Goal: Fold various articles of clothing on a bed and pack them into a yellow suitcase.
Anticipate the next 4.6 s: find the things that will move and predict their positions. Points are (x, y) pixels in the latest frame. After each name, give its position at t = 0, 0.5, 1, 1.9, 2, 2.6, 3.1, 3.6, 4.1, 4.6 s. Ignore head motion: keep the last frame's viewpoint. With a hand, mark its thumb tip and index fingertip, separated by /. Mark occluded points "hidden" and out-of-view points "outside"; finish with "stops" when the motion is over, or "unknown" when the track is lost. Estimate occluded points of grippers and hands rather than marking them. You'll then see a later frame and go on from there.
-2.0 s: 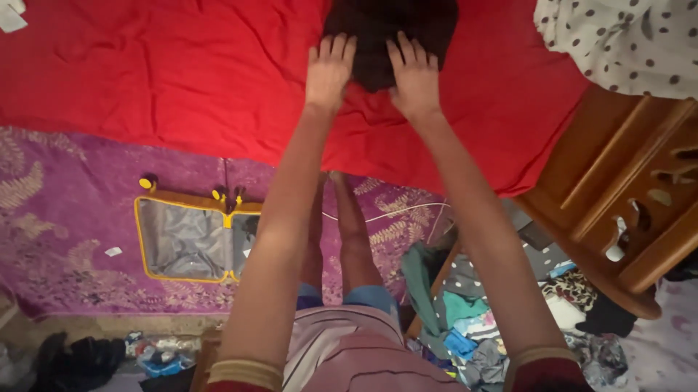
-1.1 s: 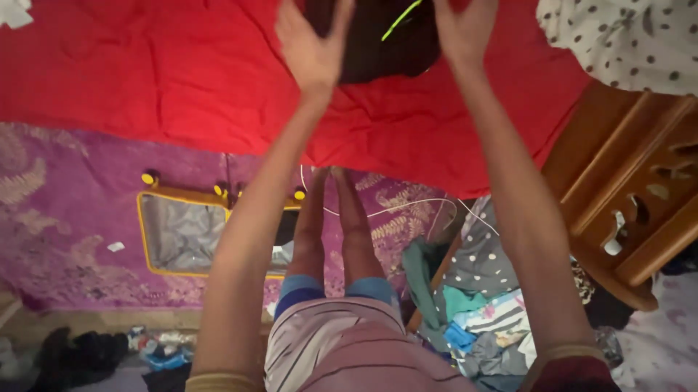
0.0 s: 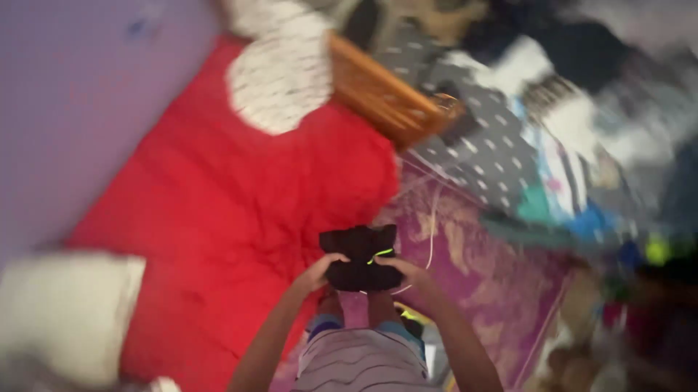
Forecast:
black shorts with neon drawstring: (361, 257) (432, 352) (428, 390) (434, 350) stops
left hand: (343, 260)/(351, 260) (425, 330)/(421, 335) (433, 375)/(438, 361) (432, 343)/(448, 343) (433, 342)/(448, 341) (434, 358)/(452, 360) (469, 327)/(481, 313) (550, 255)/(564, 226) (542, 198)/(550, 170) (575, 139)/(572, 118)
right hand: (374, 259)/(367, 262) (445, 379)/(439, 370) outside (433, 345)/(442, 350) (434, 344)/(441, 348) (437, 363)/(448, 366) (475, 336)/(490, 329) (553, 274)/(583, 264) (566, 231)/(591, 220) (605, 167)/(624, 153)

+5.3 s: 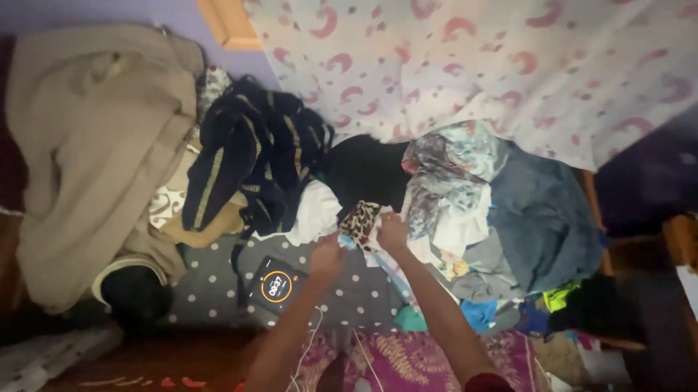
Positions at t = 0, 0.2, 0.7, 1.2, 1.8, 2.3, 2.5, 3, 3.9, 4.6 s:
black "Never Give Up" shirt: (365, 171) (365, 171) (363, 174) (365, 191) (355, 273) (325, 327) (287, 378) outside outside outside
left hand: (341, 250)/(333, 233) (326, 239)/(315, 224) (336, 237)/(325, 217) (369, 236)/(364, 222) (366, 308)/(349, 285) (313, 379)/(297, 368) outside outside outside outside
right hand: (377, 233)/(379, 217) (382, 216)/(386, 195) (375, 201)/(382, 204) (377, 227)/(386, 211) (382, 292)/(374, 272) (331, 338)/(309, 330) outside outside outside outside

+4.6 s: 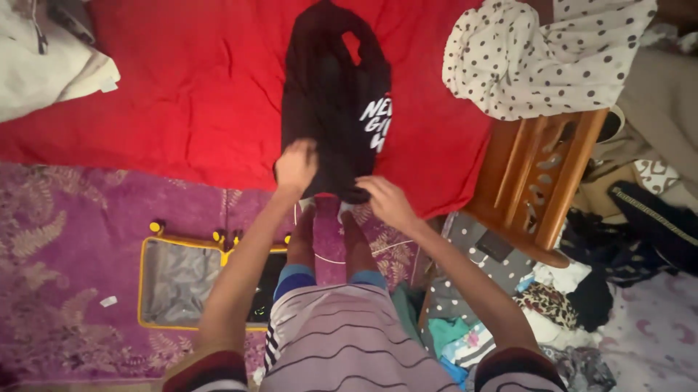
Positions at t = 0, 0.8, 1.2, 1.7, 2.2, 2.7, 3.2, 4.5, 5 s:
black "Never Give Up" shirt: (336, 103) (326, 110) (321, 88) (336, 121) (344, 65) (338, 79) (339, 81) (341, 67) (336, 71)
left hand: (315, 154)/(312, 145) (349, 74)/(335, 55) (359, 86)/(357, 87) (304, 123)/(301, 106) unknown
right hand: (377, 194)/(362, 180) (377, 91)/(383, 81) (382, 95)/(386, 87) (396, 128)/(396, 113) (422, 23)/(444, 13) (351, 149)/(359, 130) (355, 159)/(361, 149) (357, 70)/(367, 45) (373, 104)/(371, 86)

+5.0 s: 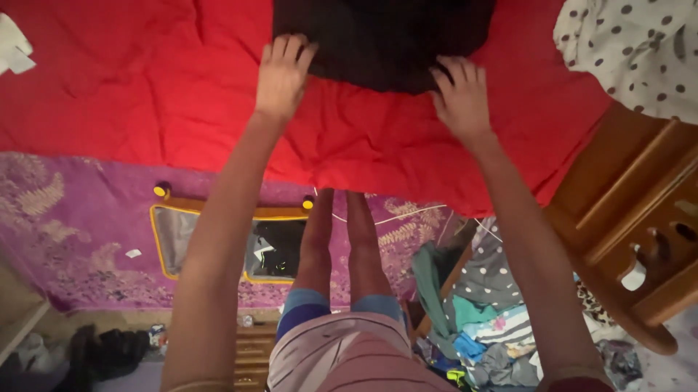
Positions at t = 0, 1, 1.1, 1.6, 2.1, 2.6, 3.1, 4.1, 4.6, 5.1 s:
black "Never Give Up" shirt: (376, 38) (373, 27) (374, 31) (357, 34) (335, 39) (305, 91) (231, 301) outside (251, 353) (278, 294)
left hand: (303, 77)/(313, 40) (336, 57)/(318, 10) (339, 71)/(318, 25) (335, 76)/(314, 44) (291, 68)/(269, 57) (308, 126)/(279, 121) (252, 298)/(237, 287) outside (261, 356)/(268, 349) (283, 295)/(291, 289)
right hand: (431, 93)/(432, 66) (444, 48)/(489, 45) (436, 52)/(469, 59) (403, 36)/(427, 16) (380, 24)/(413, 21) (334, 106)/(353, 71) (218, 339)/(210, 306) outside (237, 362)/(239, 352) (261, 297)/(260, 291)

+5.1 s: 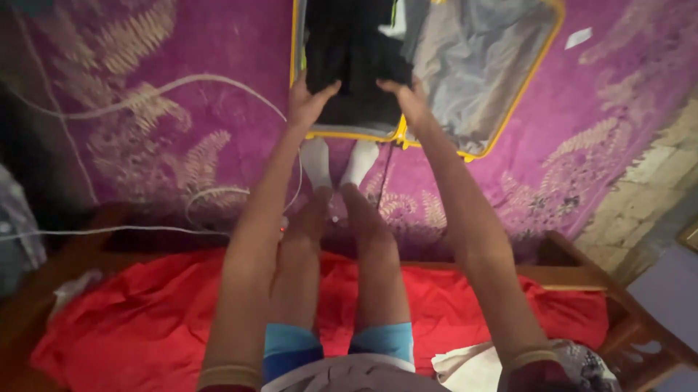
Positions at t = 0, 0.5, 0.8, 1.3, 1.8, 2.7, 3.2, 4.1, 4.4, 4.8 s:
black "Never Give Up" shirt: (351, 60) (335, 82) (332, 75) (337, 77) (337, 85) (337, 85) (337, 85) hidden hidden hidden
left hand: (338, 83)/(323, 68) (323, 98)/(302, 87) (325, 104)/(311, 81) (328, 93)/(318, 66) (296, 141)/(290, 124) outside outside unknown
right hand: (381, 83)/(384, 70) (350, 95)/(354, 85) (339, 99)/(345, 71) (331, 93)/(334, 69) (353, 133)/(353, 108) outside unknown

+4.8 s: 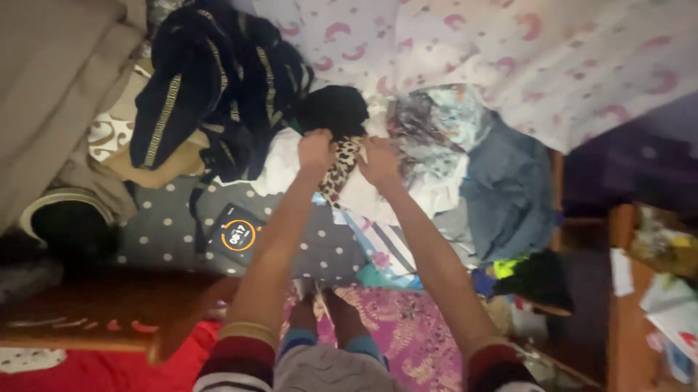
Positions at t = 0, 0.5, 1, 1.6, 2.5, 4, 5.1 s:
small plain black garment: (333, 111) (336, 102) (337, 100) (335, 137) (286, 315) outside outside
left hand: (331, 142)/(325, 138) (332, 131)/(329, 115) (336, 131)/(334, 123) (333, 144)/(328, 139) (207, 301)/(191, 304) outside unknown
right hand: (355, 153)/(364, 138) (356, 123)/(353, 106) (355, 121)/(354, 116) (356, 144)/(358, 139) (233, 288)/(240, 271) outside outside

